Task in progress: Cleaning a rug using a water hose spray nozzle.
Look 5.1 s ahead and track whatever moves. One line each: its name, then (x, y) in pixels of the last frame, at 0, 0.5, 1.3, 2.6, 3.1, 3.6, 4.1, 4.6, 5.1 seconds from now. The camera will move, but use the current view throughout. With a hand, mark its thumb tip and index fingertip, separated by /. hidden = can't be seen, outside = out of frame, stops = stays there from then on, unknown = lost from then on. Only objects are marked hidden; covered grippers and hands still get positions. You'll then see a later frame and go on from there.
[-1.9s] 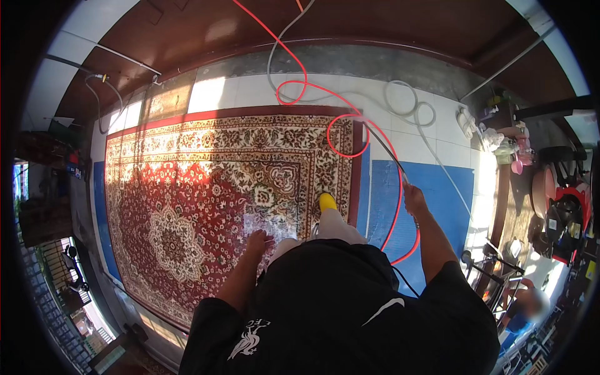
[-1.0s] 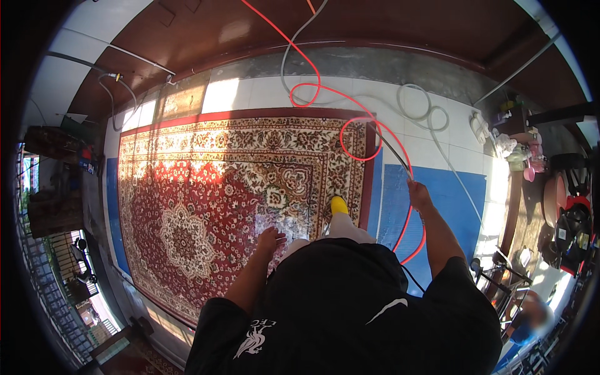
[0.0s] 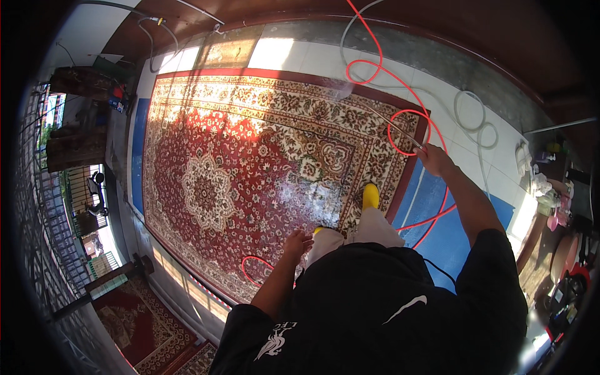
metal spray wand: (394, 125) (411, 164) (358, 118) (304, 126) (286, 90) (285, 149) (302, 239) (286, 260) (261, 276)
red water hose: (445, 197) (446, 168) (428, 128) (372, 103) (346, 87) (364, 139) (386, 223) (353, 278) (303, 299)
left hand: (303, 233)/(302, 229) (314, 227)/(311, 223) (303, 245)/(301, 243) (314, 131)/(318, 133) (294, 93)/(297, 94) (296, 149)/(300, 150) (310, 235)/(315, 241) (297, 262)/(300, 263) (270, 281)/(275, 278)
right hand: (418, 150)/(428, 155) (431, 189)/(441, 194) (382, 130)/(395, 137) (308, 148)/(322, 158) (289, 110)/(302, 121) (298, 182)/(309, 180) (307, 274)/(318, 271) (288, 300)/(298, 299) (261, 313)/(268, 315)

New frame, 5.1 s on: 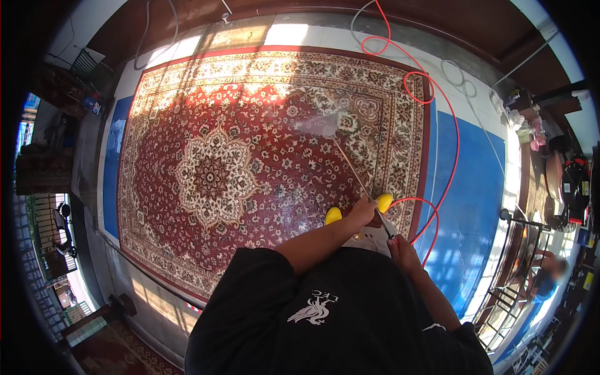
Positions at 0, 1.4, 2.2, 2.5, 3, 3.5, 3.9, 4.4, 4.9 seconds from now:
metal spray wand: (367, 193) (348, 315) (292, 315) (296, 340) (285, 337) (270, 342) (249, 333) (220, 320) (223, 339)
red water hose: (457, 150) (424, 290) (346, 330) (329, 337) (327, 339) (313, 348) (283, 337) (237, 319) (249, 324)
left hand: (376, 201)/(376, 201) (350, 308)/(353, 310) (301, 320)/(304, 316) (302, 329)/(308, 337) (294, 338)/(298, 336) (278, 340)/(282, 343) (256, 334)/(259, 333) (228, 323)/(230, 323) (230, 340)/(231, 342)
right hand: (390, 241)/(394, 245) (358, 344)/(361, 345) (307, 354)/(315, 354) (299, 362)/(306, 364) (296, 368)/(300, 369) (278, 369)/(283, 370) (249, 363)/(255, 364) (222, 350)/(228, 351) (220, 363)/(223, 365)

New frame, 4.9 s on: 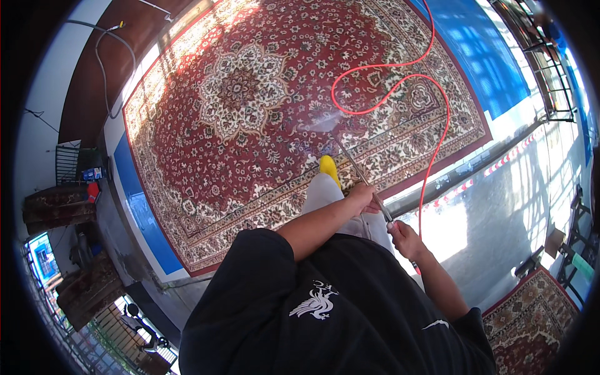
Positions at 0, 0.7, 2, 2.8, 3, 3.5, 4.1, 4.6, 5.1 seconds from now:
metal spray wand: (367, 183) (294, 162) (281, 232) (210, 153) (206, 146) (214, 191) (198, 162) (256, 261) (219, 225)
red water hose: (375, 67) (286, 92) (267, 114) (220, 123) (215, 120) (217, 111) (208, 137) (238, 135) (213, 138)
left hand: (375, 186)/(379, 193) (307, 166)/(310, 165) (272, 217)/(278, 217) (199, 204)/(203, 204) (195, 196)/(198, 197) (204, 191)/(207, 193) (195, 213)/(199, 213) (203, 236)/(206, 236) (191, 235)/(195, 235)
right hand: (390, 224)/(395, 236) (312, 213)/(322, 221) (297, 270)/(308, 273) (222, 182)/(236, 185) (218, 186)/(230, 185) (221, 216)/(233, 225) (212, 196)/(221, 201) (271, 290)/(280, 294) (228, 248)/(240, 252)

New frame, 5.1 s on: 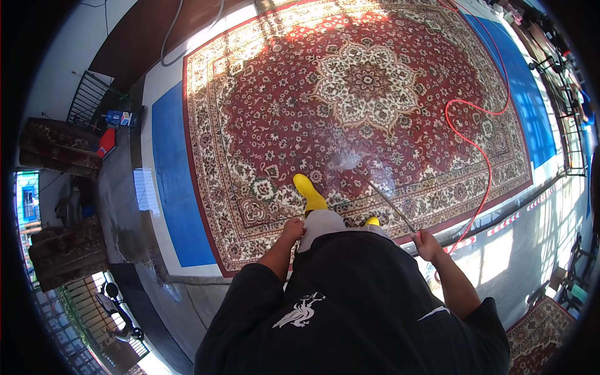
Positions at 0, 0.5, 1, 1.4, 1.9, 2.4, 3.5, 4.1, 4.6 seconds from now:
metal spray wand: (394, 207) (344, 124) (329, 71) (323, 34) (295, 35) (252, 46) (226, 85) (211, 40) (248, 80)
red water hose: (446, 112) (417, 96) (412, 63) (410, 36) (361, 5) (311, 3) (283, 8) outside (315, 21)
left hand: (302, 221)/(304, 222) (253, 185)/(255, 185) (246, 169)/(248, 171) (253, 90)/(254, 94) (291, 61)/(297, 68) (262, 50)/(265, 52) (239, 90)/(238, 95) (214, 40)/(218, 44) (193, 97)/(195, 98)
right hand: (413, 234)/(418, 240) (366, 148)/(371, 161) (343, 86)/(349, 98) (332, 45)/(339, 56) (305, 45)/(312, 56) (254, 54)/(261, 64) (209, 92)/(217, 102) (201, 52)/(210, 53) (236, 93)/(241, 100)

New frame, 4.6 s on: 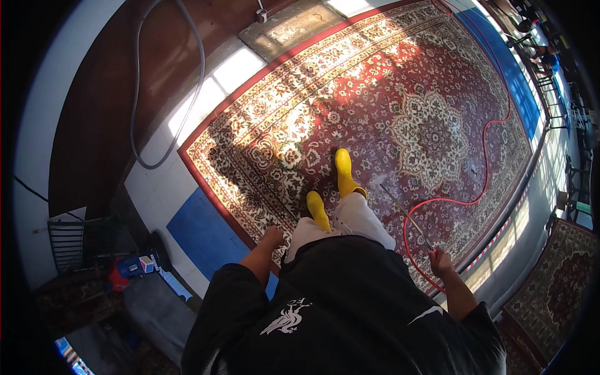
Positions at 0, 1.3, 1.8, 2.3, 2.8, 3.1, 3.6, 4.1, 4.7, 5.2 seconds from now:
metal spray wand: (411, 220) (337, 99) (275, 138) (259, 210) (245, 240) (231, 237) (182, 182) (207, 206) (221, 198) (222, 159)
red water hose: (486, 164) (472, 104) (432, 97) (408, 214) (382, 242) (344, 239) (251, 194) (263, 179) (302, 184) (318, 170)
left hand: (286, 235)/(285, 231) (295, 137)/(297, 139) (287, 141)/(292, 147) (270, 200)/(275, 204) (251, 224)/(256, 231) (241, 222)/(244, 227) (194, 174)/(197, 178) (178, 192)/(183, 190) (161, 186)/(167, 177) (177, 183)/(181, 179)
right hand: (430, 252)/(434, 254) (363, 136)/(371, 139) (288, 184)/(300, 188) (267, 247)/(281, 250) (248, 278)/(260, 276) (230, 274)/(240, 268) (173, 212)/(183, 212) (208, 250)/(217, 254) (226, 238)/(237, 243) (229, 204)/(240, 208)

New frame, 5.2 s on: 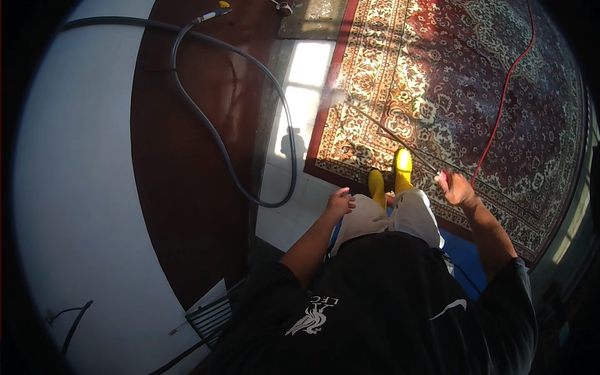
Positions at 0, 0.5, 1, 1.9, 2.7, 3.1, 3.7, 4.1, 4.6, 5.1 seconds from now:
metal spray wand: (397, 138) (379, 193) (334, 222) (342, 226) (327, 226) (326, 225) (336, 235) (379, 246) (433, 267) (384, 251)
red water hose: (502, 98) (484, 129) (451, 184) (438, 188) (424, 192) (430, 200) (438, 197) (451, 220) (510, 232) (472, 223)
left hand: (349, 195)/(348, 189) (379, 197)/(384, 202) (342, 218)/(348, 222) (332, 222)/(335, 218) (312, 228)/(314, 222) (309, 230)/(311, 224) (316, 232)/(318, 226) (331, 253)/(330, 246) (339, 261)/(338, 254) (327, 258)/(327, 252)
right hand: (438, 179)/(444, 178) (411, 223)/(421, 221) (349, 255)/(365, 253) (367, 261)/(381, 260) (350, 256)/(366, 255) (348, 256)/(363, 256) (362, 264)/(377, 264) (405, 278)/(416, 275) (451, 293)/(459, 293) (406, 276)/(417, 275)

